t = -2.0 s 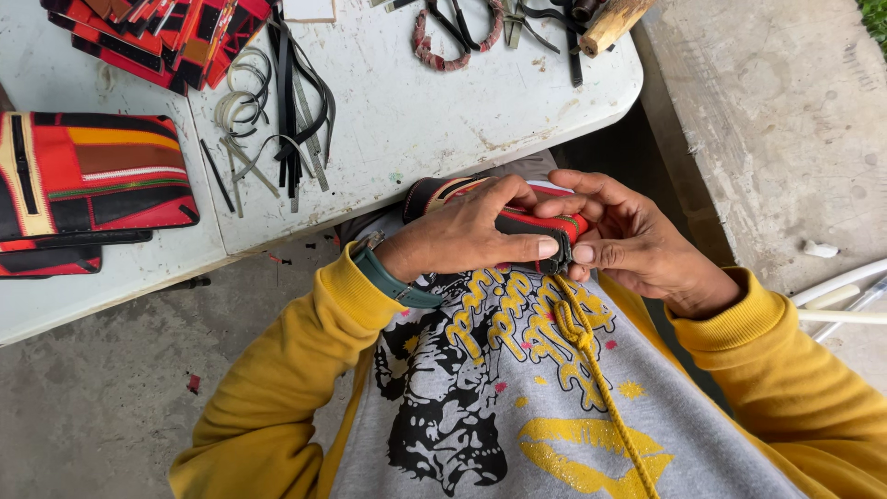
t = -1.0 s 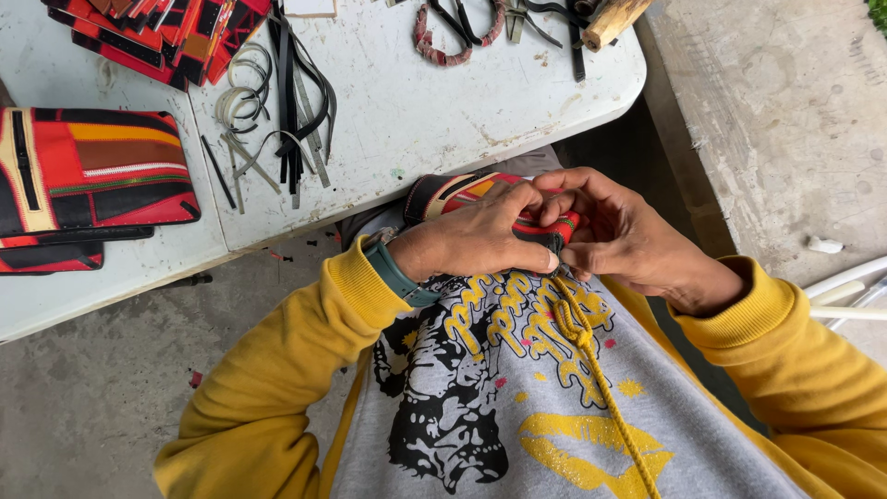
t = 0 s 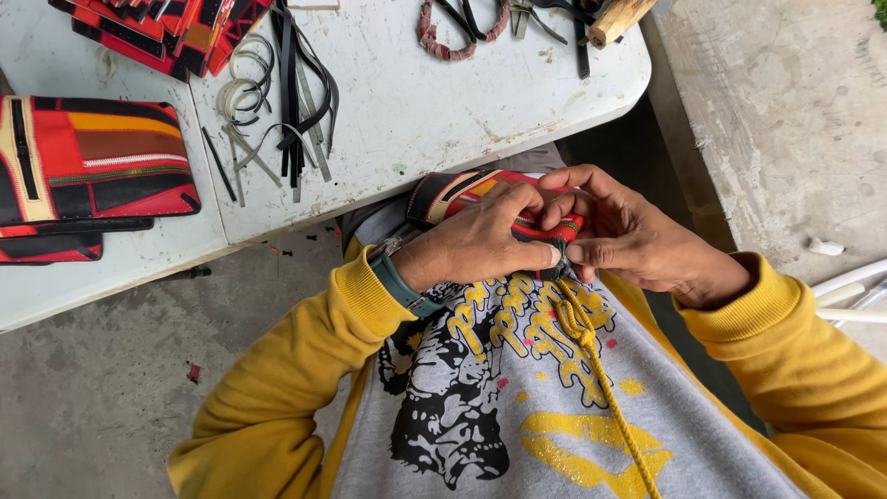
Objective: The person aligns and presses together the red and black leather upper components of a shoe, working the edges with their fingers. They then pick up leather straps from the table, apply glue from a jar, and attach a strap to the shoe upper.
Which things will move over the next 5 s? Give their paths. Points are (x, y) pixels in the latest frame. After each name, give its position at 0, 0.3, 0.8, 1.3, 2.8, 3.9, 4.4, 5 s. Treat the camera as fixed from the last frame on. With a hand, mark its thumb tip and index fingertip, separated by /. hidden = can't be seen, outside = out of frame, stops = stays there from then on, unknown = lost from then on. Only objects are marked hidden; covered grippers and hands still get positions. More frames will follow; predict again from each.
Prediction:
red and black leather upper with cream zipper trim: (499, 213) (495, 214) (499, 216) (502, 201) (495, 188) (493, 176) (496, 160) (487, 168)
left hand: (551, 261)/(540, 221) (550, 258)/(537, 214) (550, 268)/(534, 224) (547, 234)/(548, 170) (550, 202)/(557, 167) (540, 170)/(541, 122) (542, 171)/(525, 105) (524, 168)/(514, 93)
right hand: (569, 255)/(543, 190) (568, 264)/(539, 194) (573, 262)/(542, 199) (590, 220)/(563, 142) (559, 211)/(540, 142) (567, 175)/(553, 104) (569, 166)/(558, 94) (535, 195)/(538, 121)

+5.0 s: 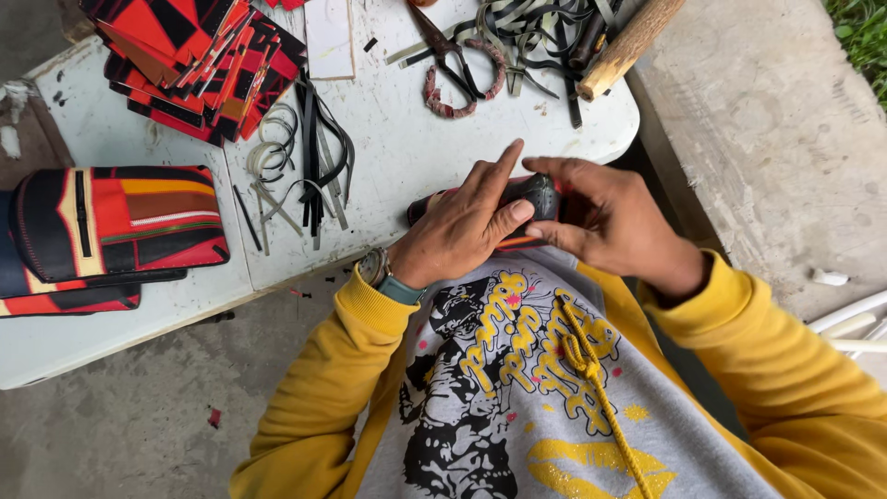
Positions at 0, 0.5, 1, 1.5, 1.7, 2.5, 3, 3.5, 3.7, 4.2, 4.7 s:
red and black leather upper with cream zipper trim: (492, 212) (510, 211) (523, 207) (519, 223) (522, 229) (492, 254) (490, 253) (488, 254) (491, 257) (522, 204) (421, 174)
left hand: (526, 211)/(513, 143) (538, 215)/(522, 150) (556, 208)/(546, 157) (550, 235)/(548, 189) (556, 242)/(553, 188) (549, 305)/(547, 272) (551, 307)/(550, 292) (552, 303)/(550, 280) (531, 280)/(540, 245) (375, 209)/(412, 212) (392, 220)/(397, 212)
right hand: (539, 235)/(538, 167) (567, 216)/(545, 161) (577, 197)/(555, 158) (579, 213)/(558, 183) (578, 221)/(555, 192) (568, 298)/(555, 262) (573, 301)/(562, 262) (561, 291)/(563, 259) (565, 315)/(545, 248) (667, 218)/(662, 166) (534, 200)/(535, 132)

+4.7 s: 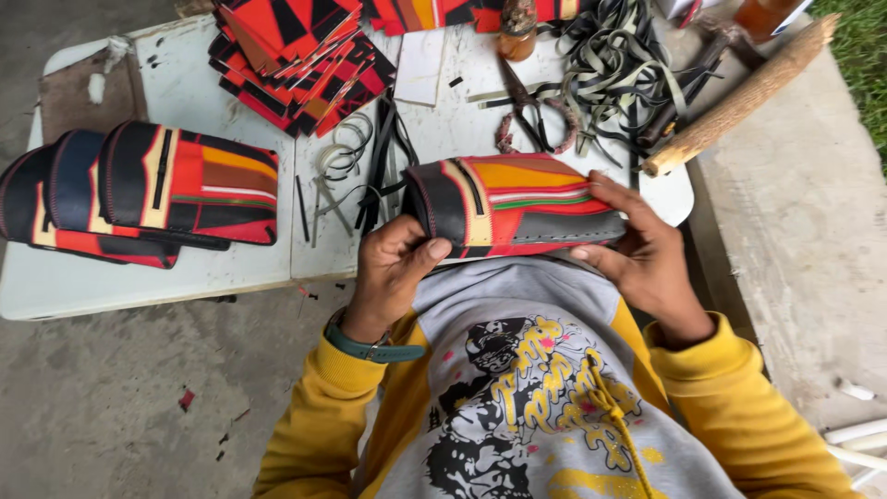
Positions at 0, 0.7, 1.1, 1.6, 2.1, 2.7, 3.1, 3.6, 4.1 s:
red and black leather upper with cream zipper trim: (516, 205) (439, 153) stops
tangled bunch of black and grey leather straps: (613, 69) (613, 69) (629, 54) (614, 82) (610, 76) (614, 55) (617, 85) (609, 88) (609, 88)
scissors with red wrapped handles: (527, 111) (527, 111) (527, 111) (509, 97) (517, 100) (513, 92) (506, 95) (506, 87) (507, 78)
left hand: (446, 241)/(451, 235) (411, 246)/(395, 231) (570, 191)/(571, 171) (551, 181)/(556, 138) (534, 90)/(526, 91) (566, 139)/(566, 108) (523, 137)/(519, 123) (556, 58)/(541, 39) (562, 39)/(550, 42)
right hand: (578, 255)/(593, 193) (565, 91)/(561, 81) (540, 93)/(542, 87) (606, 73)/(590, 62) (686, 69)/(691, 63) (574, 140)/(574, 91) (640, 164)/(621, 129) (721, 93)/(742, 60) (650, 103)/(673, 56)

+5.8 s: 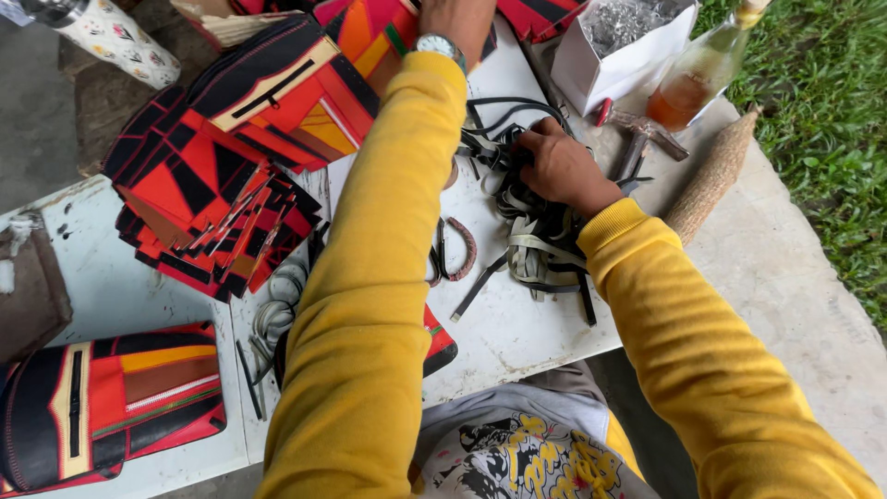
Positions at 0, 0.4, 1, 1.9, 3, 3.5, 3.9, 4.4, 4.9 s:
tangled bunch of black and grey leather straps: (534, 201) (538, 191) (538, 191) (538, 191) (538, 191) (538, 191) (452, 110) (444, 104) (474, 101)
red patchwork leather panel with cream zipper trim: (288, 94) (292, 133) (376, 187) (311, 140) hidden outside outside hidden hidden
red and orange leather panel with green stripe: hidden (401, 90) (401, 90) (414, 76) outside outside outside (310, 31) (310, 31)
right hand: (524, 174)/(514, 150) (601, 133)/(596, 102) (566, 186)/(569, 168) (479, 23)/outside outside outside unknown

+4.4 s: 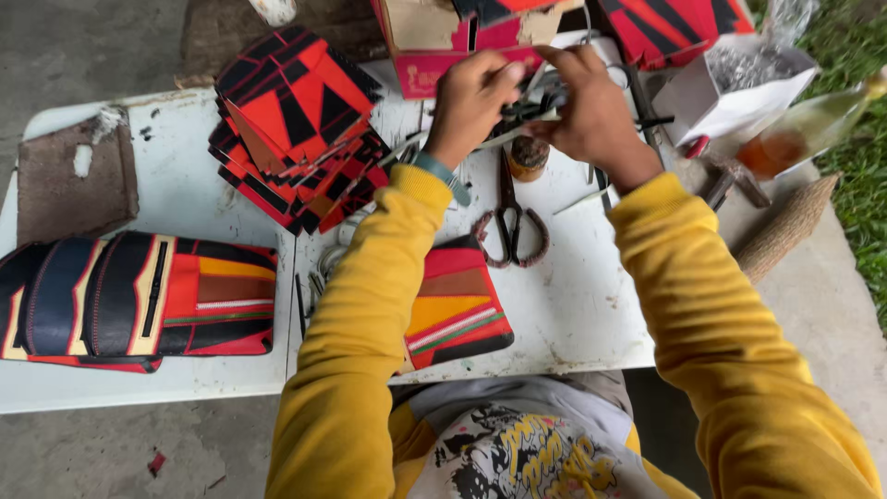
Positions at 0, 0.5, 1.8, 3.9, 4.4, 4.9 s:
tangled bunch of black and grey leather straps: (547, 104) (567, 110) (556, 115) hidden hidden (741, 231)
small brown crusty glue jar: (528, 155) (528, 155) (483, 150) (489, 144) stops
left hand: (518, 67)/(513, 80) (542, 242)/(560, 208) (493, 167)/(472, 133) (503, 25)/(492, 1) (577, 161)/(579, 160) (768, 177)/(809, 148)
right hand: (534, 136)/(549, 69) (505, 129)/(502, 120) (558, 152)/(596, 46) unknown

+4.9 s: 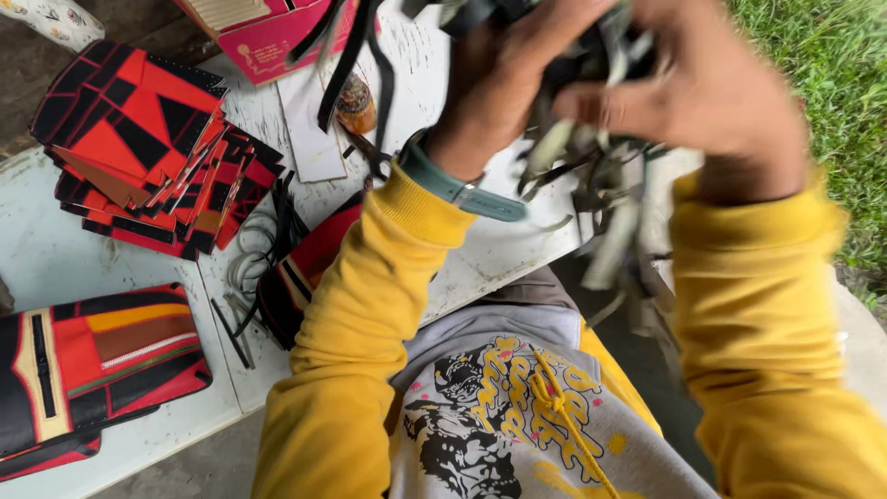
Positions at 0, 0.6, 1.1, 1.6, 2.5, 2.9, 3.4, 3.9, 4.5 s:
tangled bunch of black and grey leather straps: (582, 90) (484, 106) (483, 105) (488, 106) (496, 125) (491, 109) stops
single black and grey leather strap: hidden hidden hidden hidden (577, 84) (571, 77) (557, 99) (658, 94) hidden
left hand: (582, 29)/outside (488, 50)/(484, 13) (433, 62)/(430, 80) (451, 61)/(453, 54) (505, 104)/(508, 85) (427, 25)/(428, 49) (497, 20)/(423, 13) (461, 28)/(421, 8) (477, 20)/(451, 31)
right hand: (595, 121)/(593, 12) (507, 186)/(492, 161) (523, 162)/(539, 119) (518, 53)/(534, 37) (591, 120)/(582, 96) (585, 110)/(582, 97) (561, 143)/(576, 117) (670, 107)/(660, 105) (603, 124)/(589, 69)

